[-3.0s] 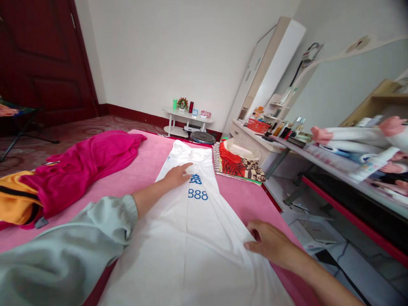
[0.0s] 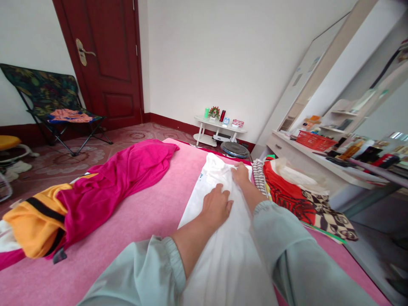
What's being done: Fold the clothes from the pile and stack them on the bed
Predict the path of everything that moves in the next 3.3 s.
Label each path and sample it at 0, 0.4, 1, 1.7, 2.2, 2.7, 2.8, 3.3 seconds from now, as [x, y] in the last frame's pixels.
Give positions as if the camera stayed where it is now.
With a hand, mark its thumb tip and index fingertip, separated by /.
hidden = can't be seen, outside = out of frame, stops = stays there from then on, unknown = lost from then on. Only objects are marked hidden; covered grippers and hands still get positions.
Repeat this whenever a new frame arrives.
white T-shirt with blue print: [222, 231] [220, 233] [221, 232] [225, 232] [219, 256] [223, 295] [226, 303] [220, 290]
left hand: [231, 201]/[229, 196] [231, 202]/[228, 199] [226, 194]/[223, 190] [219, 195]/[221, 191] [218, 202]/[224, 191] [204, 292]/[228, 284] outside [265, 292]/[292, 295]
right hand: [233, 169]/[233, 164] [216, 169]/[218, 162] [220, 170]/[221, 163] [231, 180]/[235, 172] [236, 218]/[239, 201] [276, 300]/[256, 276] outside/[265, 300] [269, 244]/[267, 246]

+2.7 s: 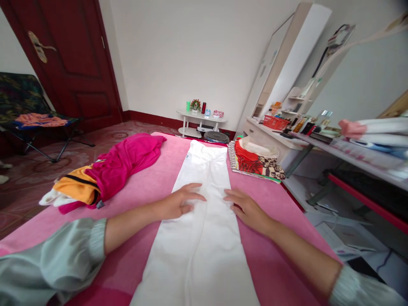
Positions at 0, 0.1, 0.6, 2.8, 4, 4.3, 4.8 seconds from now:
white T-shirt with blue print: [204, 208] [205, 209] [204, 213] [204, 179] [205, 181] [205, 178] [206, 174]
left hand: [193, 207]/[206, 201] [194, 212]/[206, 214] [227, 204]/[240, 202] [192, 160]/[187, 158] [205, 162]/[200, 155] [203, 163]/[197, 156] [202, 169]/[199, 164]
right hand: [232, 205]/[223, 199] [238, 210]/[226, 207] [233, 186]/[232, 188] [224, 168]/[227, 163] [210, 160]/[214, 155] [212, 162]/[218, 157] [216, 171]/[222, 166]

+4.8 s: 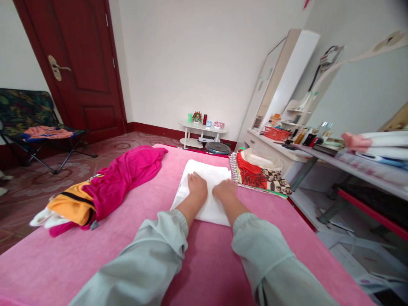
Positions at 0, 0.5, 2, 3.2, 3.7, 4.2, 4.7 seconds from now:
white T-shirt with blue print: [208, 189] [206, 189] [205, 192] [204, 190] [194, 189] [198, 195] [205, 209]
left hand: [204, 184]/[200, 178] [208, 193]/[202, 183] [202, 172]/[194, 165] [183, 208]/[179, 207] [175, 183]/[172, 186] [232, 225]/[232, 222] [210, 223]/[216, 211]
right hand: [218, 186]/[224, 180] [214, 189]/[220, 183] [210, 192]/[215, 185] unknown

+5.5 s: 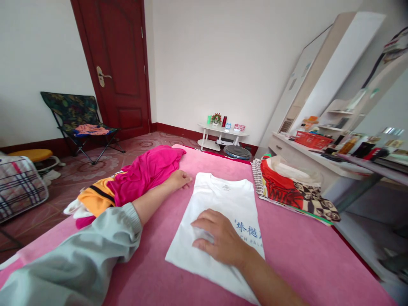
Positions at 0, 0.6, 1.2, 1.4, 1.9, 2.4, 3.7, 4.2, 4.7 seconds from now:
white T-shirt with blue print: [220, 217] [224, 216] [226, 220] [221, 222] [220, 224] [221, 226] [221, 228] [243, 228] [254, 224]
left hand: [192, 179]/[191, 184] [201, 171]/[198, 173] [215, 194]/[218, 192] [219, 200]/[221, 190] [220, 186]/[214, 175] [214, 194]/[209, 183] [190, 228]/[187, 223] [244, 241]/[257, 248] [239, 208]/[240, 219]
right hand: [195, 242]/[193, 227] [195, 245]/[192, 241] [206, 225]/[205, 231] [225, 207]/[223, 202] [232, 190]/[242, 183] [234, 198]/[243, 191] [257, 232]/[255, 219] [238, 205]/[237, 208] [258, 195]/[254, 186]

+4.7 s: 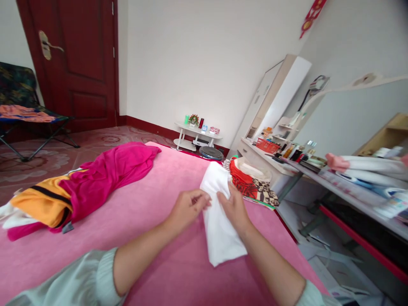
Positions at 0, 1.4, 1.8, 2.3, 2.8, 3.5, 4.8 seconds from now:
white T-shirt with blue print: [220, 211] [249, 178] [250, 180] [246, 178] [254, 186] stops
magenta shirt: [112, 173] [112, 173] [112, 173] [112, 173] [112, 173] [112, 173] [160, 202]
left hand: [209, 200]/[210, 209] [191, 200]/[194, 196] [192, 200]/[194, 197] [191, 200]/[194, 198] [191, 201]/[194, 199] [178, 189]/[182, 186] unknown
right hand: [225, 188]/[222, 182] [259, 173]/[262, 174] [271, 185]/[274, 180] [246, 178]/[249, 175] [223, 182]/[222, 178] [199, 205]/[195, 204] [210, 199]/[210, 194]

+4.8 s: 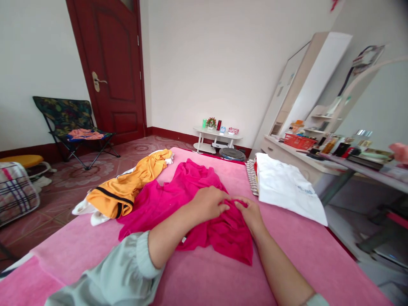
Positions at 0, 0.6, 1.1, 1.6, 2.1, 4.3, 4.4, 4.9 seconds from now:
magenta shirt: [188, 202] [207, 210] [210, 212] [216, 204] [231, 205] [204, 189] [206, 191] [209, 192]
right hand: [237, 200]/[236, 195] [235, 211]/[230, 196] [252, 191]/[253, 195] [257, 190]/[260, 191] [307, 187]/[314, 192] unknown

